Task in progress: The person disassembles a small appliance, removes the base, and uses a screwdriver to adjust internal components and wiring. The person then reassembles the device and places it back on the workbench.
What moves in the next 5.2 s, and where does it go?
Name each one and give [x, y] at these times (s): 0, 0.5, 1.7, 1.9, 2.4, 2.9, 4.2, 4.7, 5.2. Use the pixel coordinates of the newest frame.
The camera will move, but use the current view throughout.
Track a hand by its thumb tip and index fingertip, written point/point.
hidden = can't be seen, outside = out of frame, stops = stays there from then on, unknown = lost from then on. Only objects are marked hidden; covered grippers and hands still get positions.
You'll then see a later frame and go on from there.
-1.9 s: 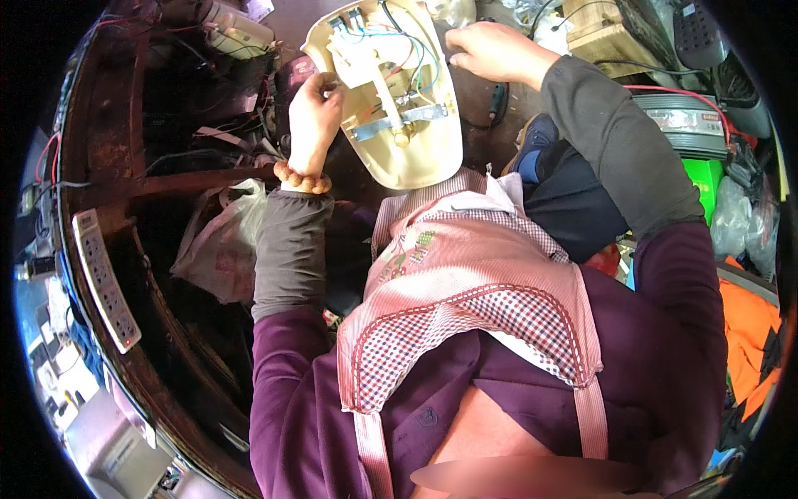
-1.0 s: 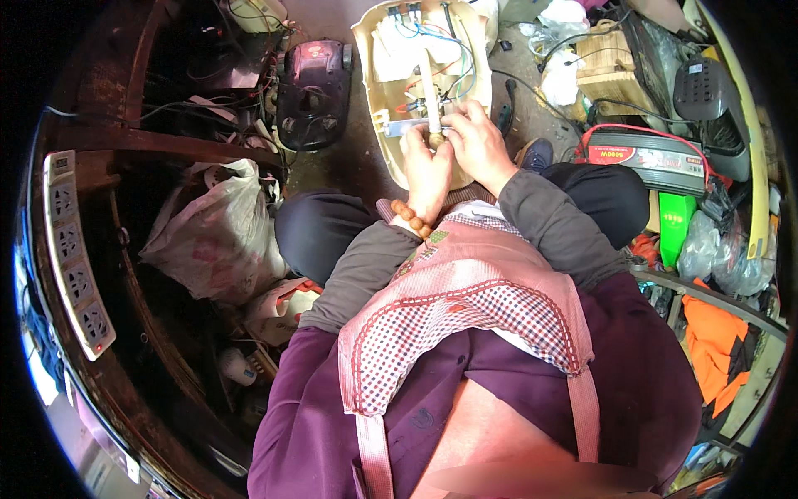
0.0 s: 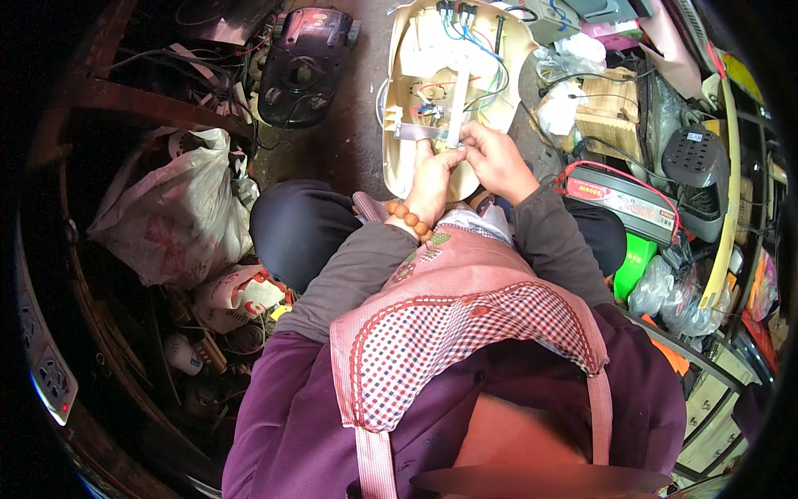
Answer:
left hand: [462, 155]/[442, 124] [452, 149]/[447, 132] [425, 136]/[436, 134] [426, 140]/[431, 143] [438, 145]/[433, 137] [453, 146]/[439, 141] [445, 153]/[434, 141] [449, 155]/[440, 142] [449, 157]/[442, 135]
right hand: [467, 150]/[463, 141] [462, 151]/[459, 143] [456, 150]/[456, 146] [457, 148]/[456, 147] [456, 139]/[453, 140] [461, 139]/[455, 141] [453, 147]/[456, 142] [456, 149]/[459, 142] [459, 133]/[462, 132]

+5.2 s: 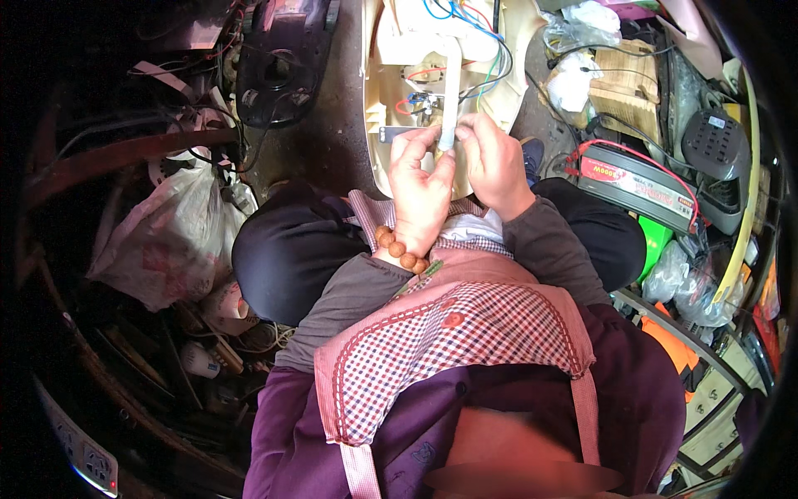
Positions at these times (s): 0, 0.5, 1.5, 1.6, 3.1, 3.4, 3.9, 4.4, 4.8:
white rubber tube: [451, 100] [455, 93] [447, 93] [448, 90] [419, 87] [426, 94] [419, 100] [435, 100] [435, 100]
left hand: [448, 156]/[439, 130] [440, 149]/[439, 141] [428, 144]/[431, 129] [429, 143]/[432, 128] [395, 130]/[398, 130] [400, 136]/[395, 127] [385, 139]/[377, 133] [256, 76]/[239, 64] [306, 58]/[286, 41]
right hand: [457, 129]/[461, 126] [461, 147]/[467, 139] [453, 141]/[455, 125] [454, 141]/[456, 125] [483, 134]/[477, 119] [487, 134]/[486, 121] [691, 238]/[683, 235] [539, 119]/[535, 118] [487, 119]/[503, 104]

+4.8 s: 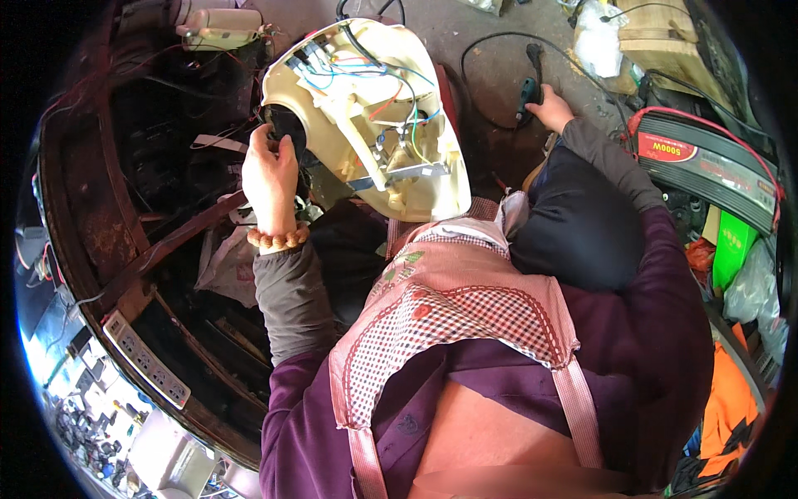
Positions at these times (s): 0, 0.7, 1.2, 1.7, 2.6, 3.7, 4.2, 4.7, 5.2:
teal-handled screwdriver: [526, 95] [571, 89] [613, 87] [569, 328] [433, 253] [411, 266] [407, 273] [420, 260] [415, 270]
left hand: [283, 139]/[267, 130] [296, 142]/[283, 133] [290, 129]/[279, 119] [424, 202]/[428, 187] [449, 149]/[465, 139] [447, 145]/[459, 143] [452, 147]/[458, 149] [460, 149]/[453, 155] [462, 150]/[457, 153]
right hand: [527, 103]/[543, 81] [521, 106]/[522, 81] [606, 81]/[623, 63] [623, 243]/[729, 208] [486, 206]/[522, 211] [457, 253]/[455, 245] [454, 245]/[463, 229] [469, 241]/[485, 219] [469, 247]/[482, 222]

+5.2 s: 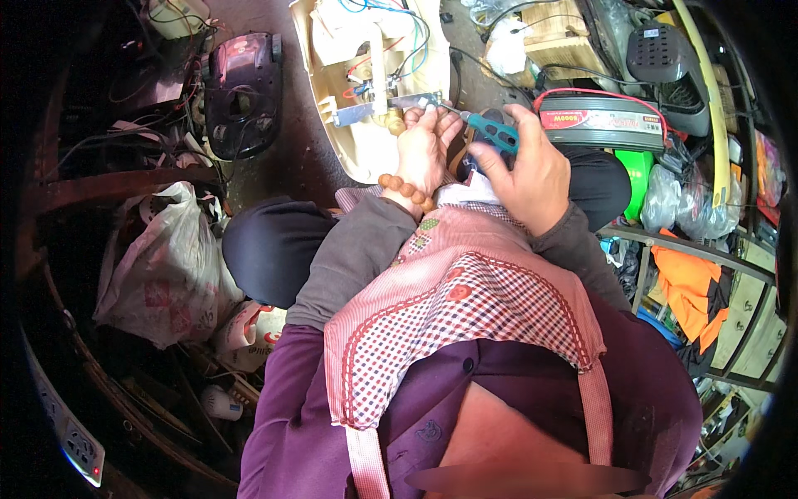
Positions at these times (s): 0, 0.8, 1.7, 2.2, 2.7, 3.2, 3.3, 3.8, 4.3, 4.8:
left hand: [431, 107]/[427, 109] [434, 100]/[446, 111] [434, 98]/[451, 107] [436, 98]/[452, 107] [436, 98]/[452, 107] [439, 99]/[452, 108] [439, 100]/[450, 108] [440, 99]/[451, 108] [439, 102]/[448, 107] [438, 102]/[442, 109]
right hand: [487, 147]/[502, 117] [489, 149]/[502, 120] [480, 160]/[497, 131] [482, 159]/[501, 125] [493, 169]/[486, 152] [501, 150]/[502, 133] [500, 148]/[500, 131] [493, 146]/[495, 127] [494, 146]/[494, 129] [486, 138]/[491, 125]

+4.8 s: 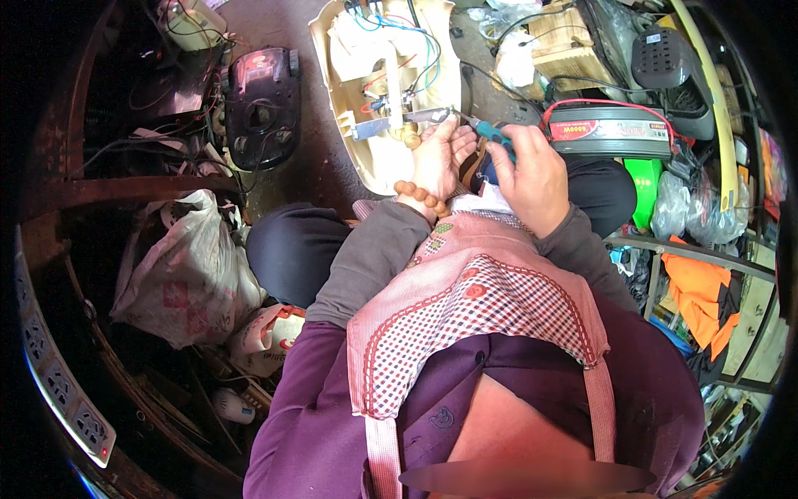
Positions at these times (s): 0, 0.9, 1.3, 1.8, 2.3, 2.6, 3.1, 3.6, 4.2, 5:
left hand: [450, 117]/[454, 124] [448, 114]/[454, 120] [450, 115]/[456, 120] [447, 115]/[458, 119] [463, 126]/[475, 133] [454, 127]/[456, 115] [451, 124]/[448, 110] stops
right hand: [495, 151]/[499, 138] [492, 154]/[503, 128] [496, 149]/[509, 124] [495, 150]/[510, 124] [497, 148]/[510, 119] [497, 150]/[509, 128] [488, 155]/[509, 125] [507, 142]/[518, 117] stops

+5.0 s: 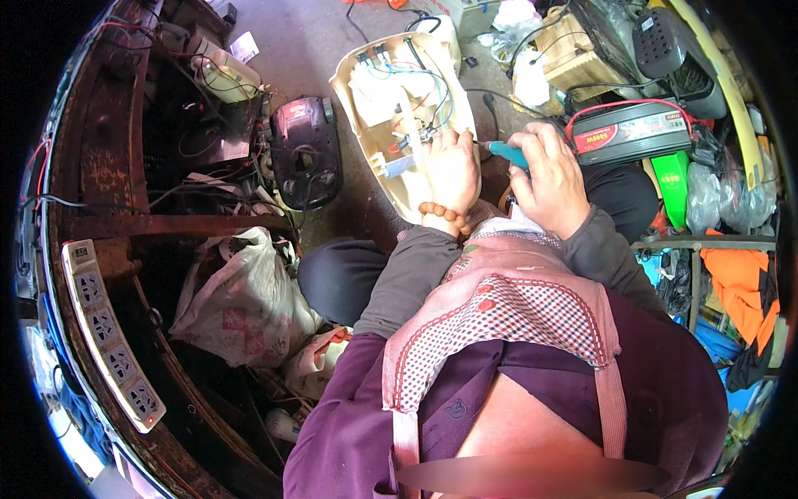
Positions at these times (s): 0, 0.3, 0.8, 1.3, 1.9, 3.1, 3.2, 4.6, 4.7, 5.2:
teal-handled screwdriver: [504, 151] [504, 150] [506, 152] [507, 153] [504, 155] [551, 147] [557, 144] [548, 85] [549, 84] [561, 86]
left hand: [469, 150]/[466, 142] [468, 150]/[466, 142] [469, 150]/[466, 142] [469, 151]/[466, 144] [470, 149]/[467, 143] [466, 152]/[456, 145] [466, 154]/[456, 145] [454, 151]/[449, 143] stops
right hand: [508, 161]/[518, 137] [510, 162]/[520, 139] [512, 162]/[520, 137] [511, 165]/[520, 139] [511, 171]/[513, 147] [564, 150]/[572, 138] [570, 148]/[578, 137] [574, 86]/[575, 79] [576, 87]/[576, 80] [586, 88]/[588, 81]

